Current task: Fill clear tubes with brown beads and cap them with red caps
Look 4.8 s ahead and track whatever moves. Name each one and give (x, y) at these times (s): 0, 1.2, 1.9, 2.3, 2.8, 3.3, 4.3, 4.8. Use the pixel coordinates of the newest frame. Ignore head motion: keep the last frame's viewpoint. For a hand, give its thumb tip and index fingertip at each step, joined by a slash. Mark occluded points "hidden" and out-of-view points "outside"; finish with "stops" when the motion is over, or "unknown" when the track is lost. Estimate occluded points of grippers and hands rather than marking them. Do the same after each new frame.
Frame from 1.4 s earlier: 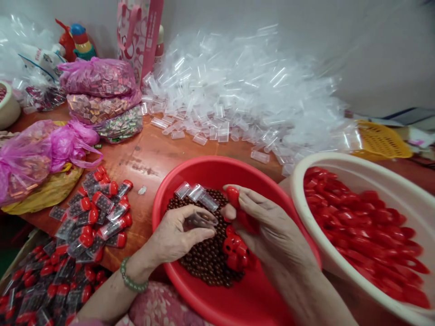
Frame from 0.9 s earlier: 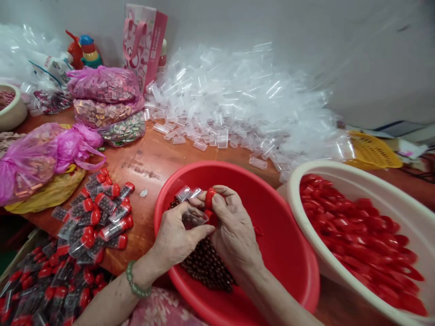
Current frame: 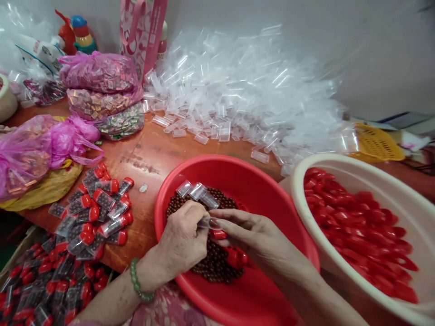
clear plastic tube: (203, 222) (203, 214) (210, 199) (210, 205) (205, 208) (201, 205) (193, 205) (193, 208)
red cap: (218, 234) (222, 190) (236, 186) (233, 187) (213, 192) (208, 191) (197, 192) (196, 193)
left hand: (201, 225)/(210, 230) (213, 220)/(221, 214) (218, 215)/(228, 205) (223, 211)/(224, 201) (216, 214)/(224, 210) (208, 212)/(219, 203) (209, 209)/(215, 208) (212, 206)/(211, 206)
right hand: (213, 223)/(207, 214) (225, 194)/(222, 185) (236, 191)/(237, 179) (233, 191)/(234, 180) (216, 197)/(213, 188) (211, 197)/(211, 192) (206, 197)/(207, 195) (191, 213)/(192, 185)

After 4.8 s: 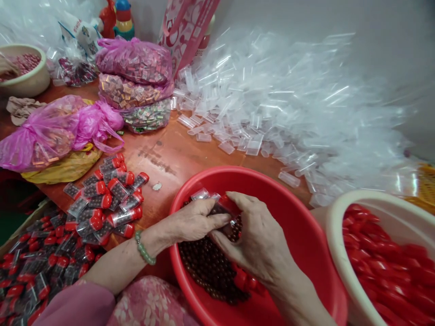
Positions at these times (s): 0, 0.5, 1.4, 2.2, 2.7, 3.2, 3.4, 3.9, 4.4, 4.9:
clear plastic tube: (223, 218) (224, 220) (229, 242) (116, 204) (71, 190) stops
red cap: (228, 203) (227, 206) (228, 216) (118, 190) (72, 179) stops
clear plastic tube: (200, 196) (200, 196) (200, 196) (200, 196) (198, 197) (198, 228) (198, 245) (211, 239) (234, 227) (235, 247)
left hand: (237, 220)/(235, 219) (240, 223)/(231, 224) (238, 222)/(239, 238) (117, 197)/(117, 210) (198, 222)/(209, 214) (197, 222)/(213, 220) (199, 223)/(214, 221) (219, 259)/(213, 211) (243, 242)/(250, 227) (244, 257)/(248, 244)
right hand: (212, 221)/(222, 193) (211, 222)/(221, 193) (211, 233)/(222, 206) (226, 212)/(221, 199) (201, 198)/(201, 194) (190, 244)/(185, 249) (196, 268)/(186, 258) (215, 248)/(198, 240) (262, 239)/(240, 221) (246, 257)/(235, 256)

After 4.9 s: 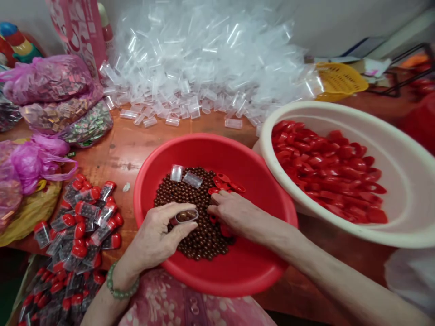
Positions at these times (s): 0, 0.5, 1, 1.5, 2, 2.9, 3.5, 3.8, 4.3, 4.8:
clear plastic tube: (185, 217) (184, 215) (179, 212) (180, 210) (176, 210) (176, 219) (179, 221) (175, 217) (180, 218) (163, 229)
red cap: (214, 192) (201, 197) (209, 200) (208, 199) (185, 198) (185, 209) (188, 205) (179, 200) (179, 204) (165, 218)
left hand: (194, 221)/(198, 207) (194, 224)/(195, 223) (191, 219)/(191, 216) (191, 215)/(192, 211) (187, 218)/(188, 217) (178, 220)/(183, 230) (144, 201)/(178, 232) (140, 191)/(188, 218) (159, 193)/(178, 194) (138, 205)/(162, 224)
right hand: (219, 214)/(212, 218) (200, 204)/(188, 197) (209, 208)/(195, 201) (210, 206)/(198, 203) (183, 204)/(173, 207) (187, 218)/(165, 222) (178, 216)/(166, 208) (153, 239)/(157, 195) (160, 220)/(156, 199) (175, 219)/(164, 192)

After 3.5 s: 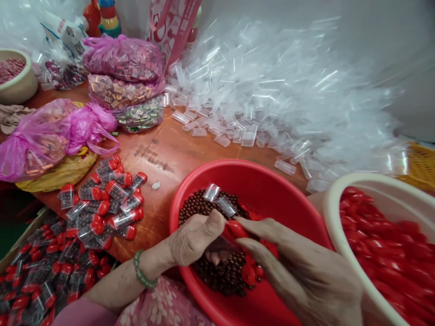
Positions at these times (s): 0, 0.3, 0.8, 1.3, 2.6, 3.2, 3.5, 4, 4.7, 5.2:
clear plastic tube: (223, 241) (215, 234) (213, 237) (190, 241) (152, 187) stops
clear plastic tube: (212, 193) (212, 193) (212, 193) (212, 193) (218, 193) (222, 205) (226, 213) (235, 236) (231, 236) (222, 229)
red cap: (236, 229) (221, 219) (214, 222) (195, 230) (158, 180) stops
left hand: (217, 209)/(228, 254) (200, 194)/(239, 243) (208, 203)/(224, 212) (194, 208)/(207, 237) (214, 229)/(214, 229) (208, 223)/(214, 227) (208, 220)/(213, 223) (231, 245)/(241, 212) (230, 246)/(233, 240) (232, 239)/(233, 234)
right hand: (241, 238)/(235, 226) (202, 250)/(219, 207) (207, 232)/(210, 209) (217, 237)/(214, 204) (216, 193)/(213, 193) (189, 221)/(190, 232) (203, 251)/(188, 244) (238, 255)/(224, 232) (254, 251)/(238, 238) (237, 248)/(245, 251)

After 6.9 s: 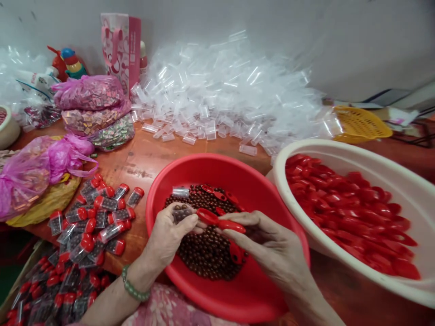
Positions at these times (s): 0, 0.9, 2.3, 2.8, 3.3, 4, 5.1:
clear plastic tube: (182, 215) (188, 221) (197, 224) (198, 221) (192, 222) (191, 219) (188, 220)
red cap: (207, 216) (205, 220) (208, 210) (218, 211) (196, 212) (197, 208) (193, 209)
left hand: (204, 216)/(195, 214) (207, 229)/(202, 226) (207, 234)/(214, 228) (206, 231)/(208, 228) (206, 228)/(202, 233) (204, 222)/(196, 233) (196, 219)/(196, 238)
right hand: (225, 231)/(227, 226) (205, 228)/(199, 220) (208, 216)/(202, 208) (221, 216)/(213, 206) (196, 219)/(191, 208) (192, 212)/(188, 203) (183, 228)/(178, 199)

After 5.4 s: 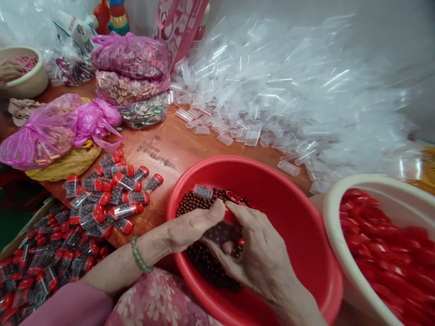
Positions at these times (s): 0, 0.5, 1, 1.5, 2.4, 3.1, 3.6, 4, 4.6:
clear plastic tube: (222, 233) (233, 251) (210, 232) (178, 208) (138, 178) stops
clear plastic tube: (203, 192) (203, 192) (203, 192) (200, 190) (206, 196) (209, 246) (226, 238) (236, 234) (227, 221)
red cap: (230, 216) (233, 230) (215, 214) (185, 200) (147, 181) stops
right hand: (210, 233)/(224, 201) (213, 251)/(229, 218) (233, 233)/(245, 190) (203, 197)/(198, 186) (199, 196)/(209, 202) (196, 236)/(206, 245) (207, 220)/(209, 232) unknown

